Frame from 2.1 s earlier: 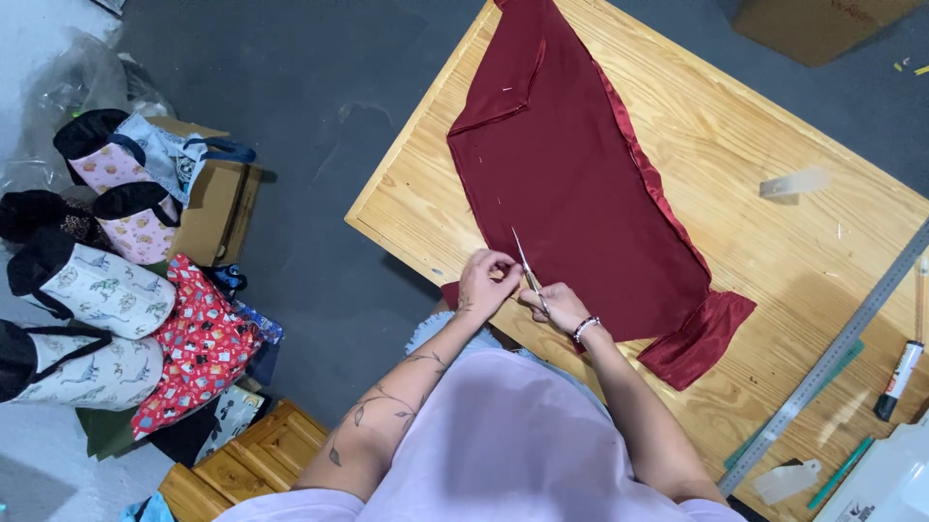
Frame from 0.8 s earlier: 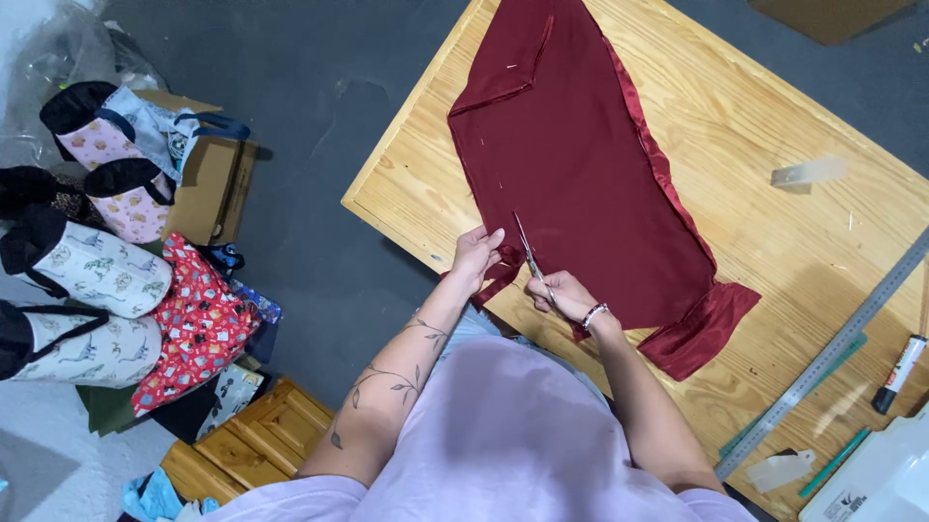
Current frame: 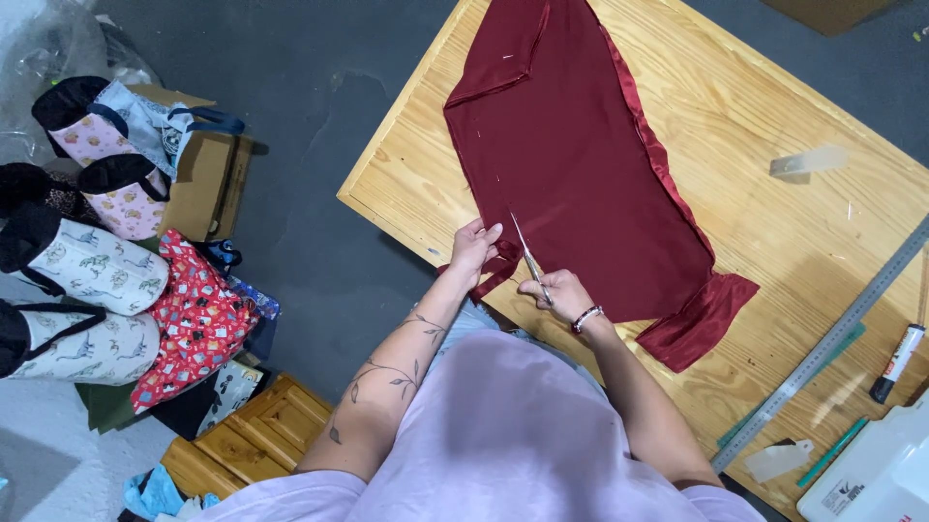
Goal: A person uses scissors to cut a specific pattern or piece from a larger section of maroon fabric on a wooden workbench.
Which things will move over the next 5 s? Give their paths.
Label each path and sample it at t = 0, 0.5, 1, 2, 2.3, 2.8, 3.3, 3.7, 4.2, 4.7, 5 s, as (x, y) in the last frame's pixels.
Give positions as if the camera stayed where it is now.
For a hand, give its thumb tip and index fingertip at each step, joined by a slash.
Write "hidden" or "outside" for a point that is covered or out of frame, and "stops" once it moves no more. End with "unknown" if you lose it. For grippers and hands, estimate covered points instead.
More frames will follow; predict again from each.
silver metal scissors: (530, 261) (525, 250) (526, 251) (520, 242) (520, 242) (521, 244) (513, 234) (513, 234) (513, 235) (505, 226) (503, 222)
right hand: (518, 288)/(541, 305) (511, 269)/(534, 292) (514, 273)/(537, 294) (504, 257)/(527, 280) (505, 259)/(529, 286) (506, 268)/(531, 287) (498, 254)/(522, 277) (499, 255)/(523, 278) (499, 261)/(522, 280) (489, 239)/(510, 270) (486, 239)/(509, 267)

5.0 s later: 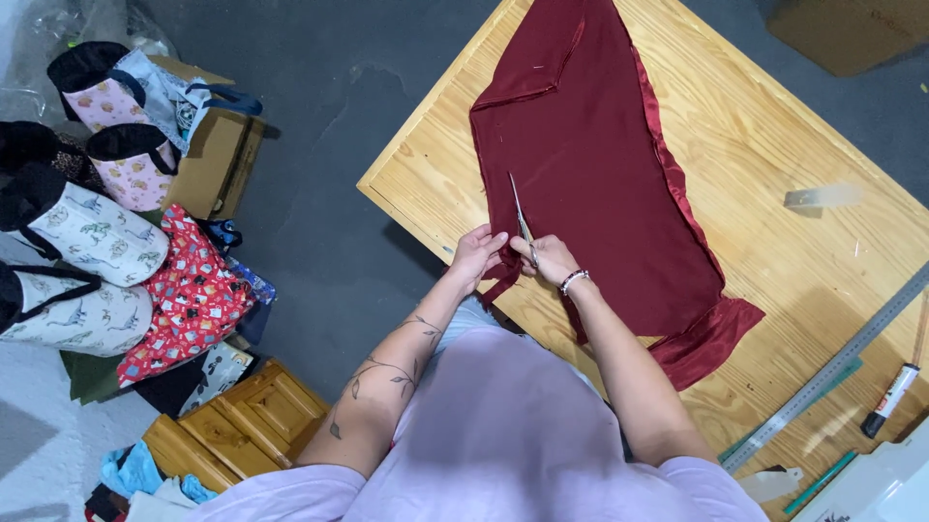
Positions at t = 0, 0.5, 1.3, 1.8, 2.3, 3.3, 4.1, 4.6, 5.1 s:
maroon satin fabric: (591, 186) (589, 187) (585, 182) (584, 180) (583, 177) (576, 167) stops
silver metal scissors: (524, 226) (524, 229) (520, 217) (518, 209) (522, 218) (513, 196) (512, 202) (507, 188) (507, 190)
left hand: (508, 234)/(505, 227) (505, 235)/(502, 225) (504, 178)/(493, 173) (503, 176)/(493, 171) (501, 174)/(494, 170) (501, 166)/(493, 163) stops
right hand: (506, 241)/(526, 271) (505, 252)/(527, 275) (505, 236)/(523, 265) (504, 226)/(527, 256) (507, 242)/(529, 265) (501, 217)/(522, 244) (499, 226)/(519, 250) (492, 203)/(516, 231) (491, 211)/(511, 235)

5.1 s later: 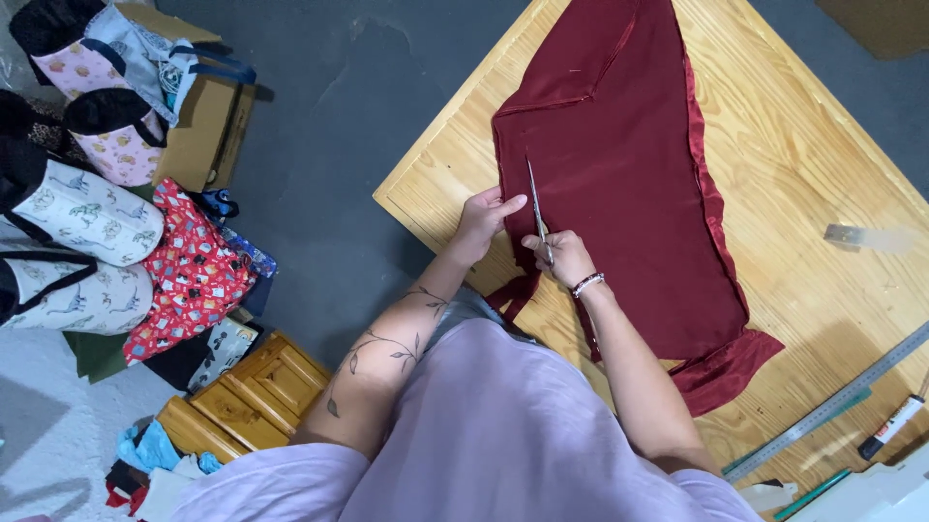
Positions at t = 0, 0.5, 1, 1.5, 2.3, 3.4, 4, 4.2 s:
maroon satin fabric: (615, 200) (620, 197) (619, 197) (617, 196) (618, 195) (619, 203) (627, 221) (644, 226)
silver metal scissors: (540, 219) (536, 213) (538, 205) (536, 206) (533, 196) (543, 215) (706, 264) (750, 299)
left hand: (533, 194)/(525, 183) (526, 158)/(512, 154) (524, 160)/(510, 156) (522, 160)/(509, 157) (518, 162)/(506, 158) (505, 156)/(500, 155) (476, 234)/(472, 234) (475, 241)/(477, 235)
right hand: (521, 241)/(541, 267) (522, 238)/(537, 265) (522, 218)/(541, 249) (523, 225)/(546, 250) (517, 212)/(538, 242) (538, 242)/(561, 266) (680, 290)/(706, 305) (721, 308)/(766, 327)

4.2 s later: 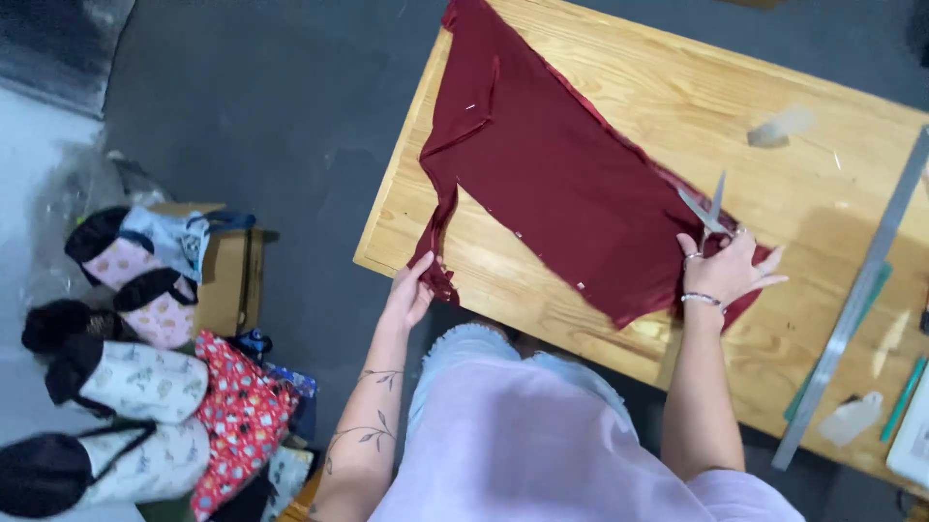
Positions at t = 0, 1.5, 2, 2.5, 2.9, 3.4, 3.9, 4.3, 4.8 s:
maroon satin fabric: (566, 188) (666, 256) (714, 281) (735, 291) (732, 302) (684, 272) (672, 264) (657, 257) (622, 233)
silver metal scissors: (710, 222) (659, 291) stops
left hand: (432, 255)/(435, 252) (572, 251)/(572, 206) (676, 384)/(684, 365) (708, 391)/(718, 368) (737, 404)/(737, 380) (624, 323)/(617, 302) (609, 241)/(601, 209) (600, 193)/(587, 167) (498, 153)/(493, 154)
right hand: (680, 236)/(728, 235) (701, 339)/(704, 332) outside outside outside outside outside outside outside

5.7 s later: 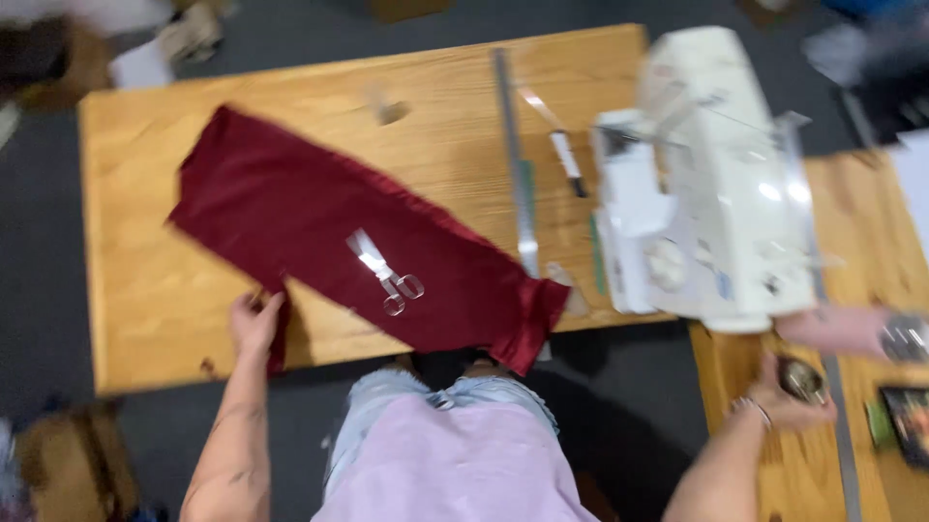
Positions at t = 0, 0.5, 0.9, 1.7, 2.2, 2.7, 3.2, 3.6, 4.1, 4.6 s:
maroon satin fabric: (356, 239) (354, 248) (351, 238) (295, 242) (292, 245) (320, 241) (327, 236) (317, 236) stops
silver metal scissors: (383, 273) (383, 273) (388, 275) (393, 275) (390, 273) (327, 307) (302, 307) (299, 297) (313, 299) (314, 300)
left hand: (280, 293)/(262, 294) (281, 292)/(264, 294) (288, 288)/(289, 297) (200, 351)/(218, 354) (83, 308)/(70, 306) (268, 304)/(248, 284) (269, 291)/(255, 280) (269, 291)/(251, 278) (266, 288)/(256, 284) (261, 288)/(253, 286)

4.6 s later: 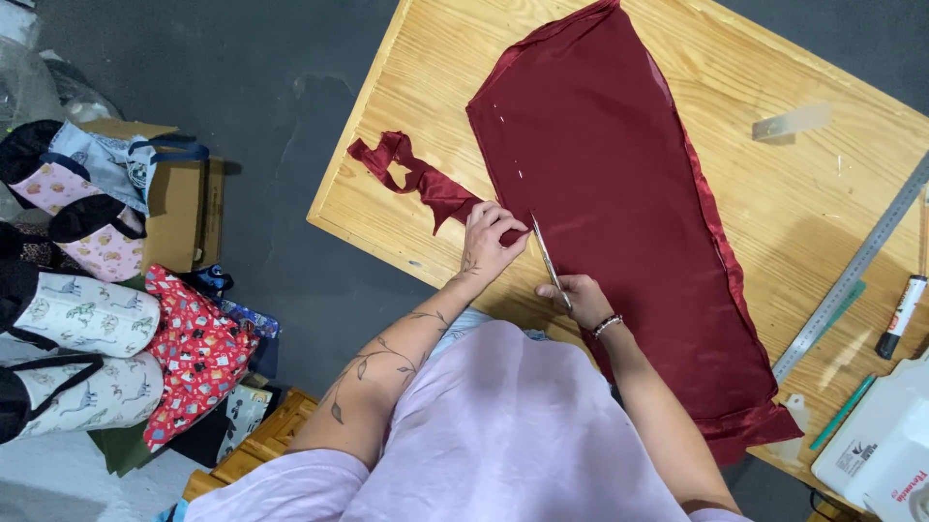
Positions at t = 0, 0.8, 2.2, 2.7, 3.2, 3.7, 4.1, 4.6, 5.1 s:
silver metal scissors: (550, 268) (545, 260) (544, 249) (540, 245) (539, 241) (537, 246) (537, 245) (533, 231) (534, 237)
left hand: (526, 235)/(523, 231) (524, 237)/(523, 232) (531, 183)/(513, 173) (516, 197)/(505, 188) stops
right hand: (537, 289)/(556, 303) (532, 280)/(549, 294) (530, 271)/(546, 288) (528, 267)/(545, 285) (526, 265)/(545, 283) (522, 272)/(541, 289) (521, 270)/(539, 287) (519, 251)/(535, 274) (515, 260)/(533, 275)

